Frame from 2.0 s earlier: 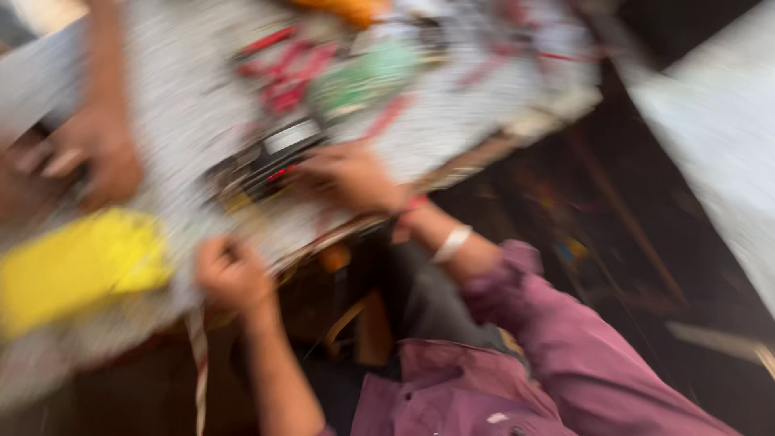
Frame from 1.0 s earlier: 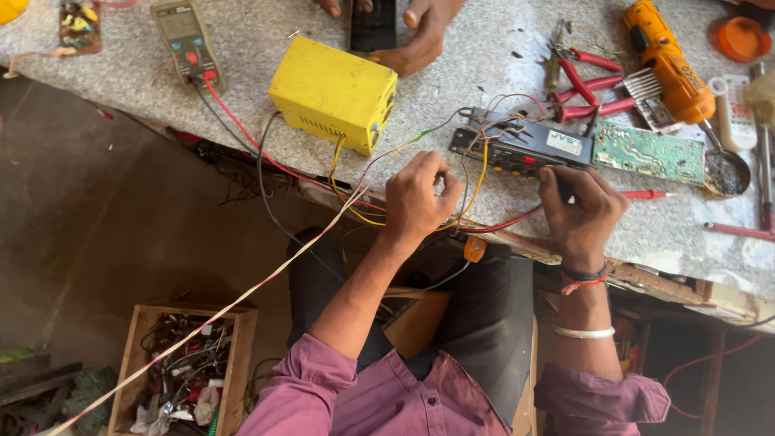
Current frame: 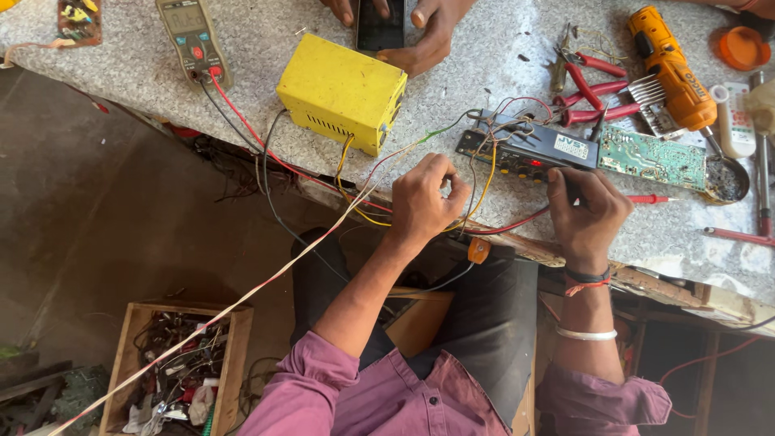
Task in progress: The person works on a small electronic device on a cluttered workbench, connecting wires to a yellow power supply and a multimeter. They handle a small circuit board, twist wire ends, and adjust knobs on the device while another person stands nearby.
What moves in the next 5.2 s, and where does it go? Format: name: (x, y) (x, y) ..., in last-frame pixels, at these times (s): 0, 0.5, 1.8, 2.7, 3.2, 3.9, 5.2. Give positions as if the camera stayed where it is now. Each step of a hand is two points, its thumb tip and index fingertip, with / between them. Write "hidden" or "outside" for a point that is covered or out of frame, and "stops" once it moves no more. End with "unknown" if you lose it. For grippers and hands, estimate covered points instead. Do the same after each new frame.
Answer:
left hand: (458, 177)/(449, 179) (483, 172)/(473, 174) (572, 157)/(565, 158) (611, 149)/(605, 150) (621, 150)/(614, 152) (644, 133)/(639, 133) (579, 89)/(560, 92)
right hand: (554, 170)/(560, 171) (580, 165)/(584, 165) (676, 147)/(676, 152) (721, 137)/(724, 139) (737, 136)/(742, 137) (737, 128)/(743, 129) unknown

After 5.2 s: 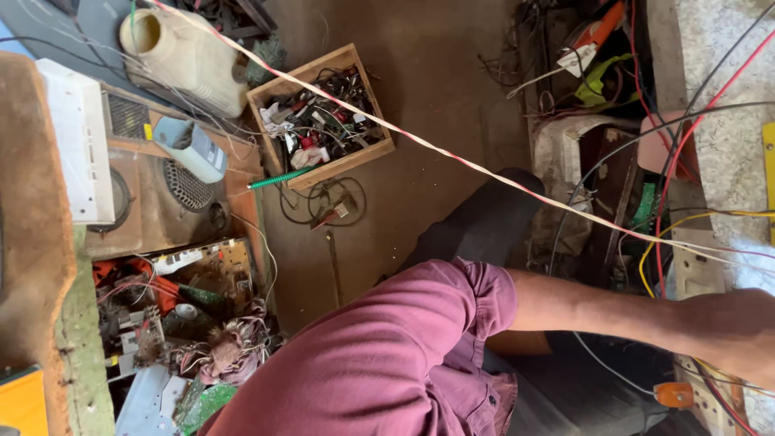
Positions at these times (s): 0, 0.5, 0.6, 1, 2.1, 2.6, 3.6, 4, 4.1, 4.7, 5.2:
left hand: outside/(774, 357) outside outside outside outside outside outside outside outside outside outside

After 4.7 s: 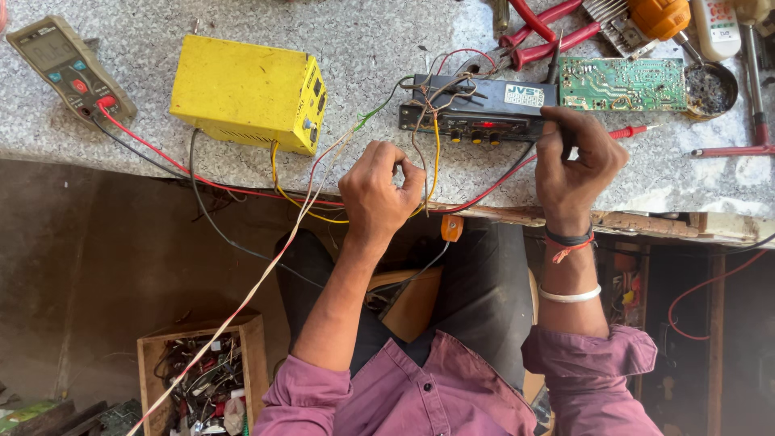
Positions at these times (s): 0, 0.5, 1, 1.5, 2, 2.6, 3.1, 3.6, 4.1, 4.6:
left hand: (408, 159)/(400, 164) (405, 175)/(395, 179) (405, 176)/(395, 180) (409, 172)/(400, 176) (412, 171)/(402, 177) (410, 171)/(401, 176) (410, 169)/(401, 172) (404, 166)/(393, 172) (399, 170)/(387, 176) (387, 156)/(375, 161)
right hand: (554, 122)/(547, 112) (552, 137)/(547, 126) (554, 138)/(549, 129) (560, 136)/(555, 125) (559, 134)/(555, 125) (560, 134)/(556, 123) (560, 129)/(554, 118) (554, 128)/(548, 117) (551, 130)/(545, 120) (547, 117)/(540, 104)

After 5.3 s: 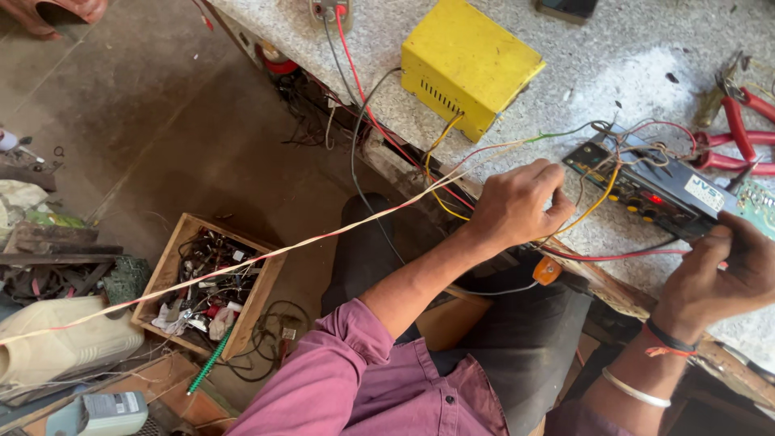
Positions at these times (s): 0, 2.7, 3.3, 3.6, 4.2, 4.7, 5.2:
small brown and green circuit board: hidden (463, 263) (512, 321) (511, 311) (529, 324) (521, 310) (548, 315)
left hand: (562, 191)/(551, 190) (476, 291)/(451, 227) (500, 332)/(499, 284) (493, 322)/(493, 279) (507, 326)/(512, 285) (495, 316)/(496, 277) (512, 329)/(534, 290)
right hand: (726, 232)/(720, 220) (643, 272)/(664, 258) (520, 347)/(536, 332) (517, 335)/(530, 323) (545, 333)/(553, 338) (548, 341)/(552, 337) (525, 331)/(549, 319)

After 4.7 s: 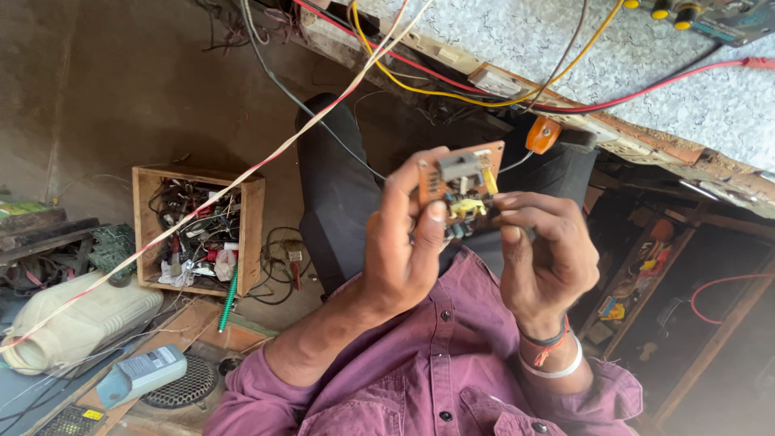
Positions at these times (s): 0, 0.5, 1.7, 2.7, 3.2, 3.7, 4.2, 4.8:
small brown and green circuit board: (461, 191) (495, 189) (489, 199) (478, 184) (477, 184) (490, 187) (517, 204) (540, 198)
left hand: (439, 203)/(434, 155) (463, 212)/(473, 162) (469, 214)/(468, 169) (460, 199)/(461, 161) (461, 200)/(465, 157) (485, 214)/(479, 155) (509, 222)/(505, 181) (514, 215)/(533, 184)
right hand: (504, 218)/(510, 211) (481, 210)/(506, 190) (484, 219)/(499, 219) (498, 203)/(511, 186) (498, 205)/(513, 190) (518, 203)/(529, 199) (527, 205)/(544, 199) (530, 200)/(550, 191)

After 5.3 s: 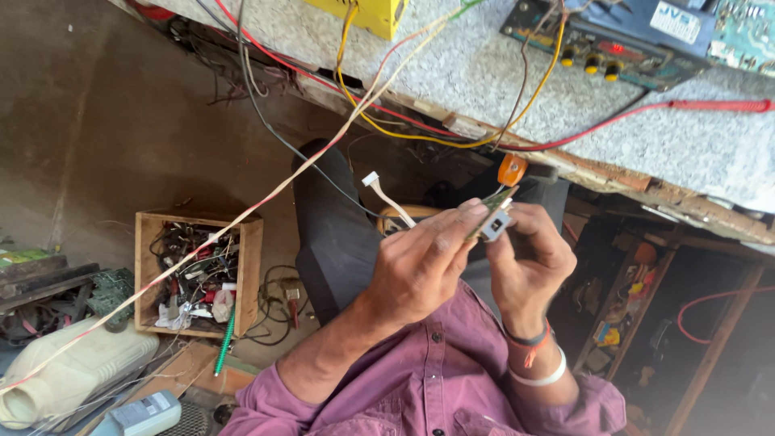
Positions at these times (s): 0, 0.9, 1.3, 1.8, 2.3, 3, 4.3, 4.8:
small brown and green circuit board: (490, 219) (504, 221) (464, 210) (494, 228) (522, 236) outside outside outside
left hand: (472, 236)/(476, 206) (480, 239)/(490, 209) (464, 232)/(457, 191) (483, 243)/(484, 217) (502, 252)/(512, 229) outside outside unknown
right hand: (492, 223)/(497, 216) (497, 232)/(498, 227) (492, 229)/(492, 225) (501, 236)/(507, 221) (514, 240)/(527, 240) (723, 214)/(723, 207) outside/(772, 222) outside

